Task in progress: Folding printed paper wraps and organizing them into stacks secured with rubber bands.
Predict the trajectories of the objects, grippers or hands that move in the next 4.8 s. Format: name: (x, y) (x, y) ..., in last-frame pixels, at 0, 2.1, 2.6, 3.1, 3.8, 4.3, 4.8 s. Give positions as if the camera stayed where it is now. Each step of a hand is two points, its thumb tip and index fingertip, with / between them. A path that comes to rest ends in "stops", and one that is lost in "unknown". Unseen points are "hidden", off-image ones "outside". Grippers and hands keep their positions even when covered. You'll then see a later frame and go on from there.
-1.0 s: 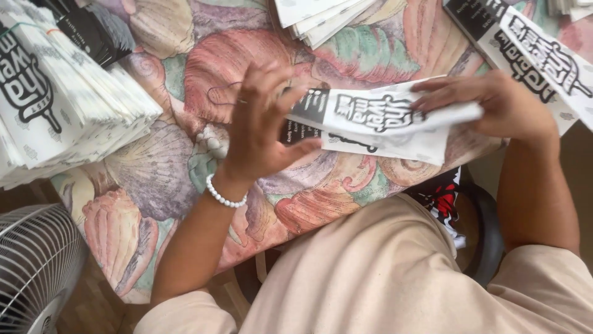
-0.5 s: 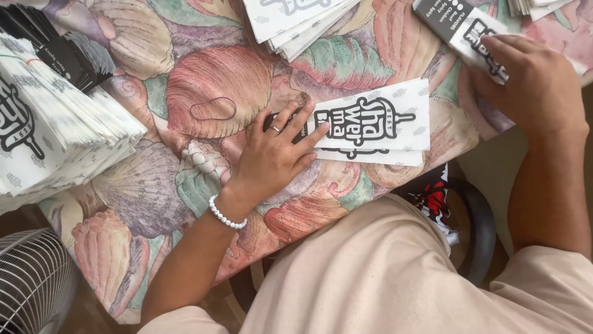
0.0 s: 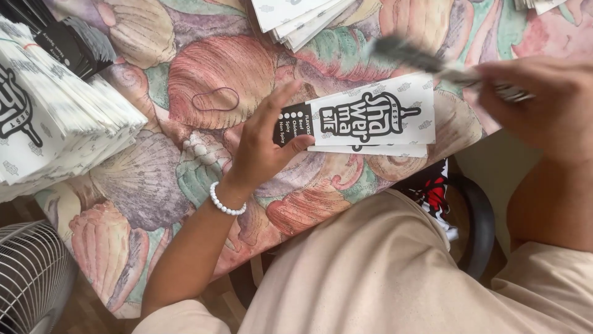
stack of folded printed paper wraps: (357, 125) (350, 122) (294, 125) (357, 136) (357, 135) (354, 132) (354, 145)
loose printed paper wrap sheet: hidden hidden (394, 112) (430, 78) (353, 83) hidden hidden
left hand: (315, 140)/(303, 89) (293, 133)/(292, 109) (296, 127)/(293, 110) (315, 158)/(308, 139) (332, 166)/(304, 112) (315, 160)/(319, 94) (316, 163)/(316, 113)

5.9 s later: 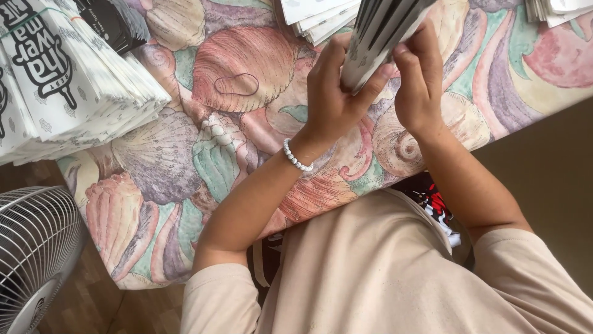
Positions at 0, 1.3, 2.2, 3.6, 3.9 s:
stack of folded printed paper wraps: (382, 37) (381, 51) (383, 86) (376, 78) (383, 76)
left hand: (387, 68)/(363, 44) (353, 58)/(364, 50) (355, 142)/(338, 131) (333, 95)/(313, 36) (325, 101)/(326, 69)
right hand: (402, 47)/(391, 41) (406, 45)/(402, 42) (391, 62)/(407, 73) (430, 31)/(432, 47) unknown

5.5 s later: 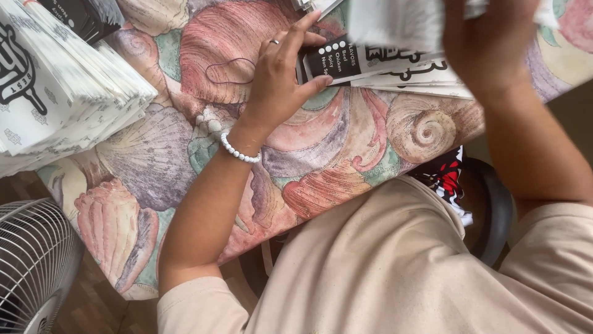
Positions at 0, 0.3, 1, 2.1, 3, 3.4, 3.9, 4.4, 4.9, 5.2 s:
stack of folded printed paper wraps: (385, 63) (397, 56) (396, 65) (390, 56) (393, 55) (390, 55) (393, 59) (393, 51) (391, 51) (395, 49)
left hand: (335, 82)/(315, 15) (332, 79)/(331, 54) (319, 78)/(323, 74) (343, 77)/(340, 69) (335, 85)/(329, 79) (333, 86)/(329, 79) (334, 84)/(324, 74) (342, 83)/(330, 69) (329, 87)/(357, 72) (334, 76)/(356, 68)

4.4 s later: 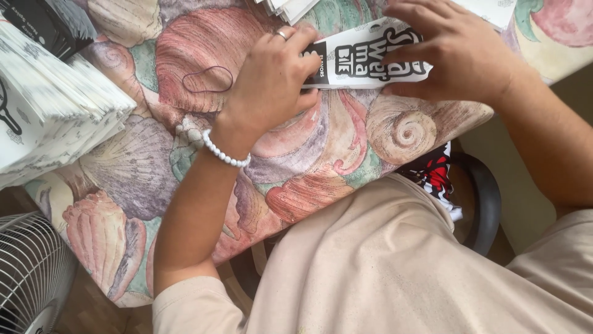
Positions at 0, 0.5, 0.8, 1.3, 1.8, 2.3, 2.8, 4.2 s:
left hand: (322, 89)/(308, 75) (309, 93)/(336, 78) (313, 83)/(334, 73) (318, 81)/(335, 74) (314, 79)/(328, 79) (306, 76)/(312, 92) (326, 88)/(318, 72) (339, 96)/(329, 71)
right hand: (388, 94)/(382, 66) (411, 86)/(404, 77) (408, 85)/(413, 74) (408, 78)/(409, 75) (405, 79)/(406, 70) (470, 62)/(470, 66) (400, 94)/(391, 10) (362, 90)/(362, 82)

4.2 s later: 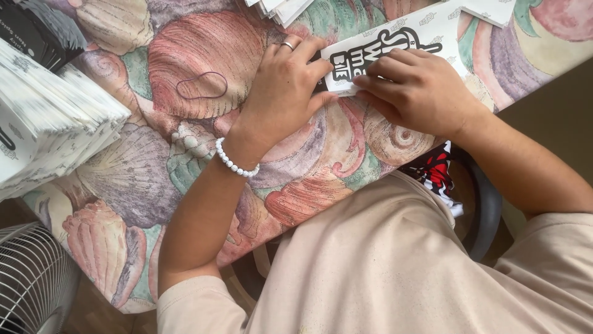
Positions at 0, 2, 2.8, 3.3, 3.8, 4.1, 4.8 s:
stack of folded printed paper wraps: (371, 60) (410, 42) (342, 18) (341, 22) (341, 19) (345, 22) outside
left hand: (335, 98)/(324, 73) (352, 5)/outside outside outside outside outside outside
right hand: (358, 92)/(358, 83) (382, 10)/(388, 7) outside unknown

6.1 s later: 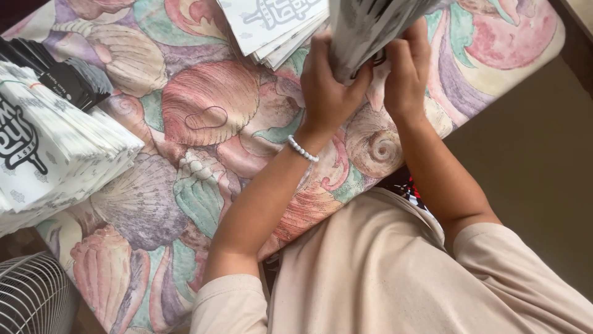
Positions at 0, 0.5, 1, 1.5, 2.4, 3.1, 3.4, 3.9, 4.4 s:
stack of folded printed paper wraps: (371, 32) (388, 40) (412, 43) (368, 94) (370, 92) (363, 92) (362, 89) (369, 89) (374, 87)
left hand: (374, 60)/(345, 50) (388, 68)/(358, 28) (385, 83)/(364, 65) (356, 143)/(346, 140) (329, 93)/(331, 101) (322, 96)/(319, 109) (318, 94)/(315, 111) (333, 121)/(321, 104) (331, 116)/(326, 99)
right hand: (392, 39)/(389, 36) (406, 48)/(407, 44) (401, 52)/(388, 47) (383, 72)/(376, 75) (379, 70)/(359, 67) (358, 100)/(353, 78) (364, 112)/(363, 107) (387, 112)/(387, 110) (440, 113)/(435, 58)

